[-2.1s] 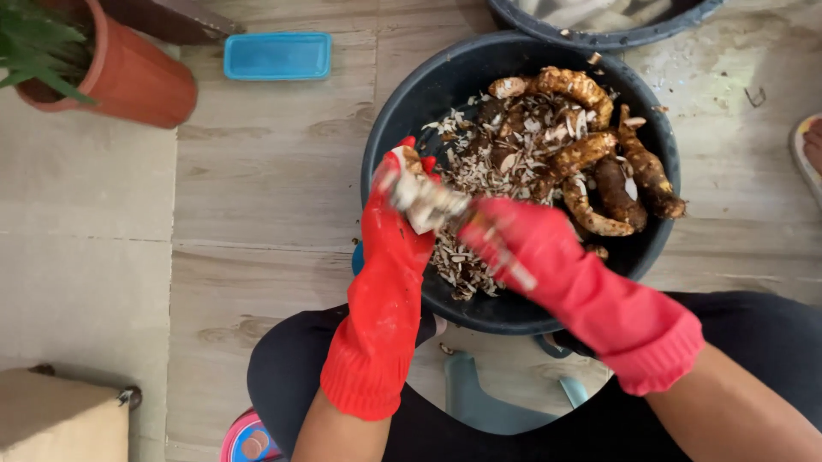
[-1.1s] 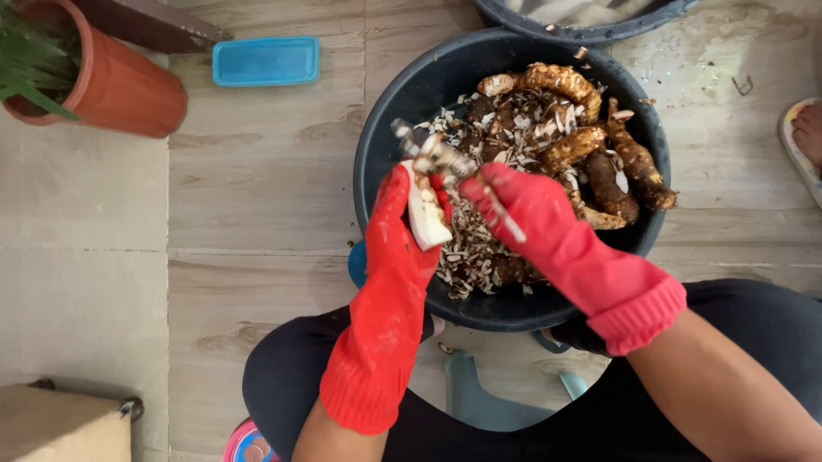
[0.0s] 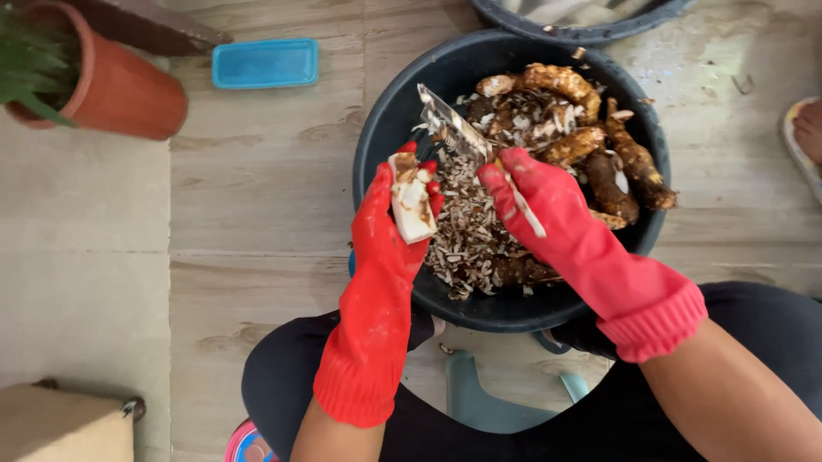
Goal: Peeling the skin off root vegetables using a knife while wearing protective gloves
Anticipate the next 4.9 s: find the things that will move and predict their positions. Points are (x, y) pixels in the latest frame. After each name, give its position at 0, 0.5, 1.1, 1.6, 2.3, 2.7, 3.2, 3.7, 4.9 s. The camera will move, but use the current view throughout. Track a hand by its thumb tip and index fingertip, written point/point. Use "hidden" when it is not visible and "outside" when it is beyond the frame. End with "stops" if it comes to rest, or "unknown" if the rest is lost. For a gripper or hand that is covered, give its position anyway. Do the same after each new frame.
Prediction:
metal peeler knife with yellow handle: (473, 141) (425, 226) (437, 204) (429, 226) (445, 226) (464, 153) (447, 227) (467, 146) (465, 156)
short white peeled root piece: (411, 199) (413, 200) (422, 200) (422, 199) (389, 194) (417, 206) (389, 192) (415, 207) (427, 209)
left hand: (381, 169)/(407, 149) (386, 171)/(406, 150) (396, 179)/(411, 160) (391, 189)/(440, 175) (355, 163)/(382, 141) (386, 172)/(410, 160) (356, 158)/(379, 140) (391, 170)/(418, 154) (395, 172)/(418, 158)
right hand: (483, 177)/(495, 166) (448, 242)/(463, 236) (464, 213)/(476, 227) (452, 244)/(470, 242) (471, 246)/(479, 248) (497, 178)/(493, 195) (481, 241)/(492, 271) (477, 237)/(483, 225) (491, 186)/(501, 187)

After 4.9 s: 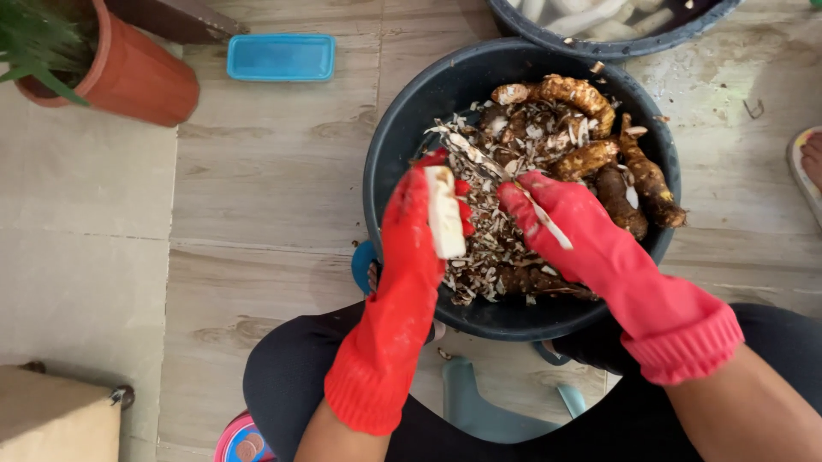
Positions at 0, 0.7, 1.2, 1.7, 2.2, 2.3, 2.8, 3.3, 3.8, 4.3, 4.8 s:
metal peeler knife with yellow handle: (485, 163) (502, 146) (493, 149) (462, 204) (482, 156) (504, 136) (467, 223) (464, 199) (477, 193) (490, 212) (477, 197)
short white peeled root piece: (444, 213) (469, 227) (460, 218) (456, 219) (461, 223) (462, 223) (421, 199) (424, 198) (414, 195) (421, 206) (419, 197)
left hand: (417, 174)/(439, 162) (445, 187)/(463, 175) (439, 181)/(454, 170) (439, 189)/(439, 170) (444, 189)/(461, 183) (441, 182)/(468, 173) (390, 160)/(419, 141) (400, 159)/(433, 150) (383, 162)/(418, 141) (409, 169)/(432, 155) (404, 156)/(441, 145)
right hand: (510, 195)/(518, 196) (526, 180)/(523, 190) (512, 184)/(525, 181) (486, 225)/(492, 209) (498, 208)/(504, 201) (508, 202)/(517, 204) (496, 247)/(502, 237) (477, 226)/(513, 225) (503, 211)/(500, 221) (525, 233)/(529, 223) (505, 218)/(508, 228)

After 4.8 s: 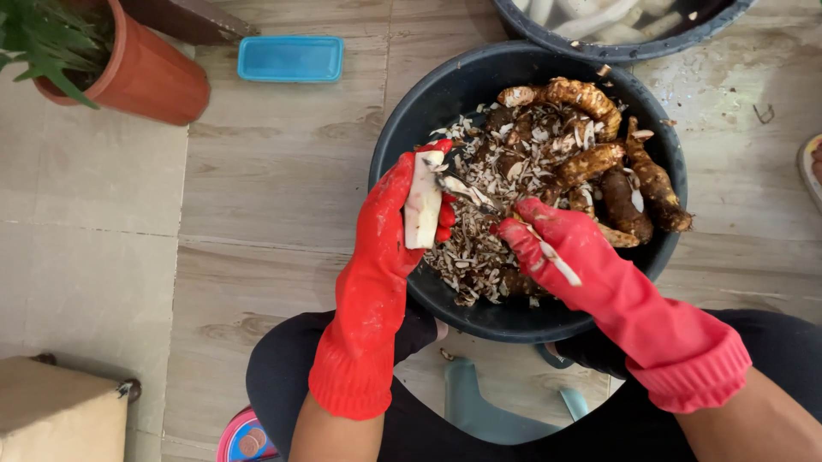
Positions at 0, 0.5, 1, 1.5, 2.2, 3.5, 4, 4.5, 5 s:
metal peeler knife with yellow handle: (480, 200) (483, 215) (500, 151) (471, 191) (477, 202) (472, 183) (471, 193) (506, 143) (562, 205)
short white peeled root piece: (423, 200) (418, 194) (417, 201) (420, 189) (429, 193) (453, 220) (461, 220) (459, 215) (482, 223)
left hand: (408, 159)/(445, 149) (399, 164)/(428, 145) (403, 162)/(426, 141) (396, 163)/(412, 136) (399, 166)/(411, 138) (441, 188)/(468, 172) (444, 182)/(463, 175) (446, 180)/(452, 158) (483, 209)/(479, 190)
right hand: (508, 221)/(511, 232) (512, 244)/(514, 237) (515, 191)/(526, 187) (501, 222)/(505, 212) (498, 226)/(505, 215) (493, 216)/(501, 204) (487, 221)/(520, 235) (520, 183)/(513, 189) (589, 222)/(611, 225)

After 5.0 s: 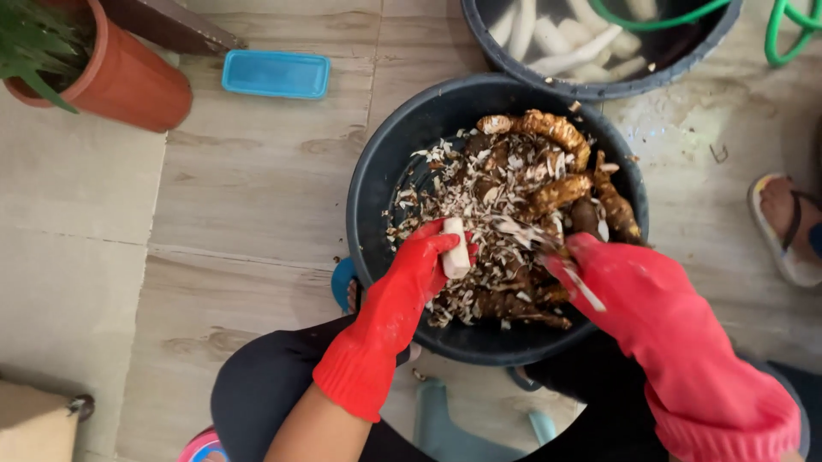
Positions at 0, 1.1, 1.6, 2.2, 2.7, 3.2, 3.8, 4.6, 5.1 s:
metal peeler knife with yellow handle: (529, 236) (516, 300) (519, 288) (529, 301) (521, 301) (499, 195) (456, 230) (467, 237) (500, 273)
thick brown unpeeled root: (497, 158) (497, 158) (497, 158) (498, 164) (510, 160) (467, 210) (440, 233) (449, 238) (475, 252)
left hand: (456, 234)/(454, 216) (499, 126)/(490, 121) (418, 229)/(411, 225) (506, 184)/(489, 179) (514, 189)/(504, 190) (482, 241)/(468, 201) (450, 279)/(424, 220) (454, 272)/(428, 220) (486, 287)/(475, 225)
right hand: (554, 254)/(575, 257) (546, 317)/(549, 309) (547, 315)/(542, 296) (552, 321)/(573, 317) (538, 318)/(555, 319) (520, 236)/(526, 203) (478, 263)/(485, 240) (474, 256)/(486, 249) (497, 251)/(491, 254)

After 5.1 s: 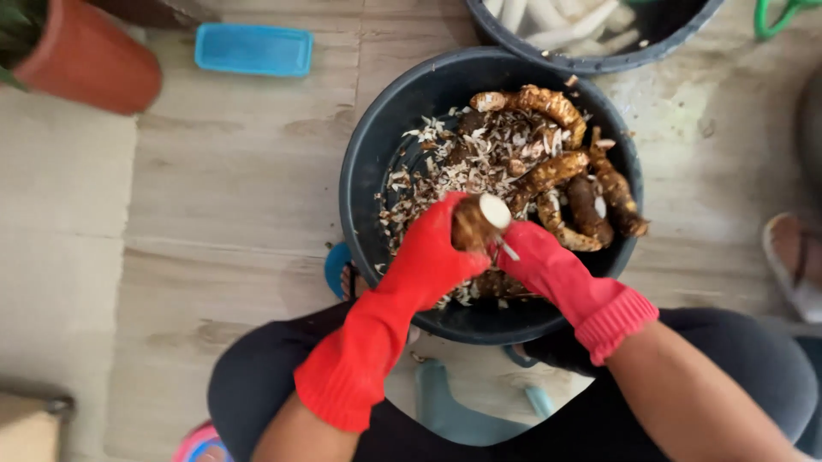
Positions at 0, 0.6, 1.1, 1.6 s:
metal peeler knife with yellow handle: (501, 244) (441, 208) (468, 193) (488, 153)
thick brown unpeeled root: (478, 222) (425, 206) (436, 221) (451, 226)
left hand: (490, 257)/(477, 194) (403, 178)/(428, 171) (423, 186)/(438, 179) (429, 186)/(453, 190)
right hand: (498, 221)/(492, 226) (473, 224)/(472, 213) (495, 218)/(494, 231) (510, 179)/(505, 190)

